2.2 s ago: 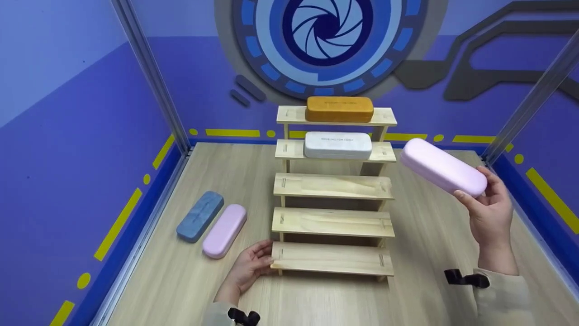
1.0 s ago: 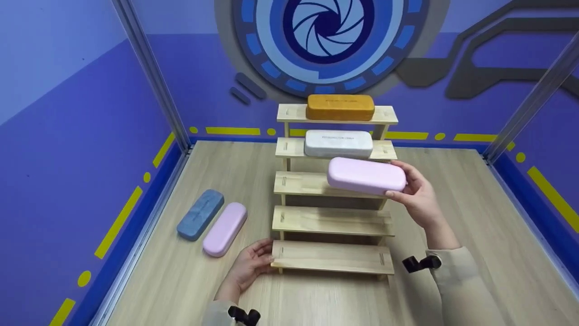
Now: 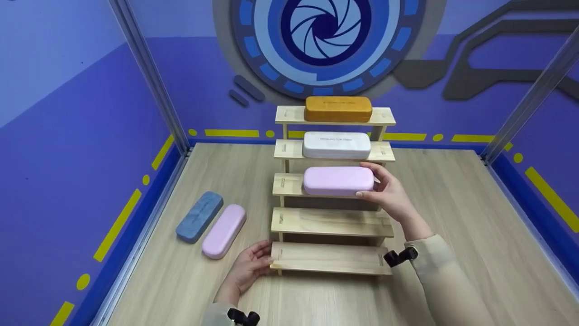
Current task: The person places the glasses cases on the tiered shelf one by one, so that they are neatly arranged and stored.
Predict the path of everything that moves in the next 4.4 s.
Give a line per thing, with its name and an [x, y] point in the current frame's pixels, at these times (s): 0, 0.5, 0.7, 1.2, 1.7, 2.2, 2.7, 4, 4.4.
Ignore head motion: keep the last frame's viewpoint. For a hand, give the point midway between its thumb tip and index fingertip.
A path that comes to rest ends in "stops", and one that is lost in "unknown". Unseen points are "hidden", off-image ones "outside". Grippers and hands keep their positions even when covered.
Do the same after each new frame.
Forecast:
right hand: [361, 183] [359, 183] [359, 183] [360, 183] [373, 187] [403, 198] [408, 222] [383, 256] [383, 256]

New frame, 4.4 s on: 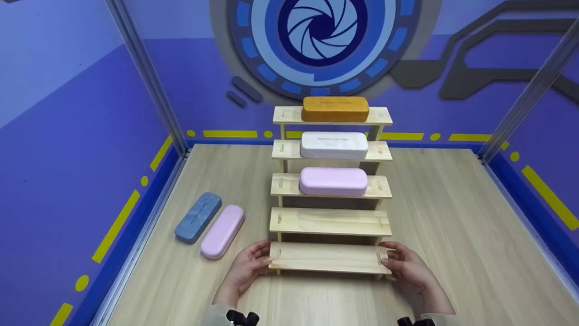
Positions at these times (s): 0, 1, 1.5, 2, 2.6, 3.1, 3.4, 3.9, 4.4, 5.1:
pink glasses case: [223, 231] [223, 231] [223, 231] [223, 230] [222, 233] [223, 233] [221, 226] [225, 219] [237, 214] [281, 216]
left hand: [274, 253] [203, 237] [210, 243] [219, 243] [216, 244] [218, 243] [217, 238] [218, 233] [227, 228] [269, 224]

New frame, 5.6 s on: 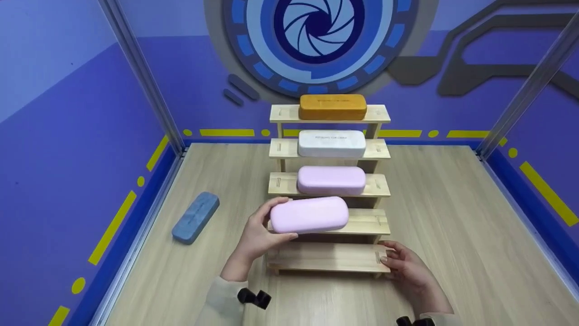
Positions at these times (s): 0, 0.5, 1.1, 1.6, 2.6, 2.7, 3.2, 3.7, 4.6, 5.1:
pink glasses case: [309, 215] [328, 215] [333, 217] stops
left hand: [296, 220] [317, 217] [323, 219] [321, 218] [312, 217] [308, 218] [275, 218] [246, 222] [196, 222] [184, 224]

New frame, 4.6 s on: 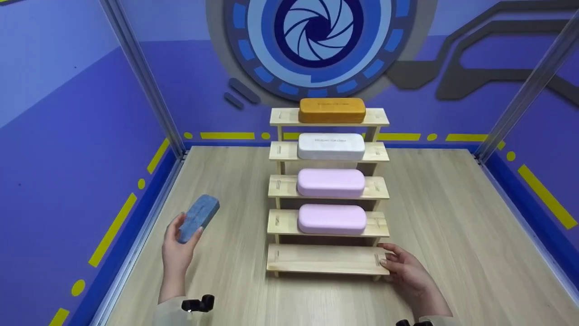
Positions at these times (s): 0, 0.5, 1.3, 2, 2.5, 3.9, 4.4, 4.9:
blue glasses case: [197, 218] [195, 219] [197, 218] [199, 224] [203, 222] [259, 207] [299, 223] [326, 243]
left hand: [197, 224] [185, 226] [189, 233] [192, 236] [196, 234] [242, 222] [279, 232] [308, 247]

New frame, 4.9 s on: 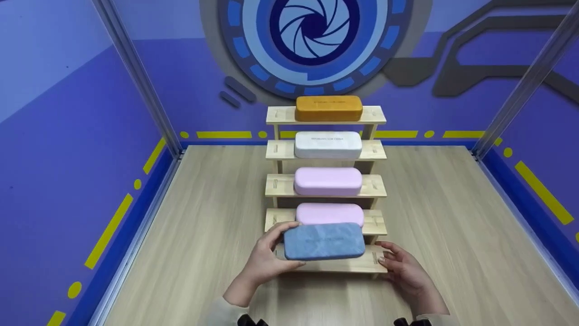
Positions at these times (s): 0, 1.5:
blue glasses case: [324, 242] [332, 255]
left hand: [305, 246] [316, 257]

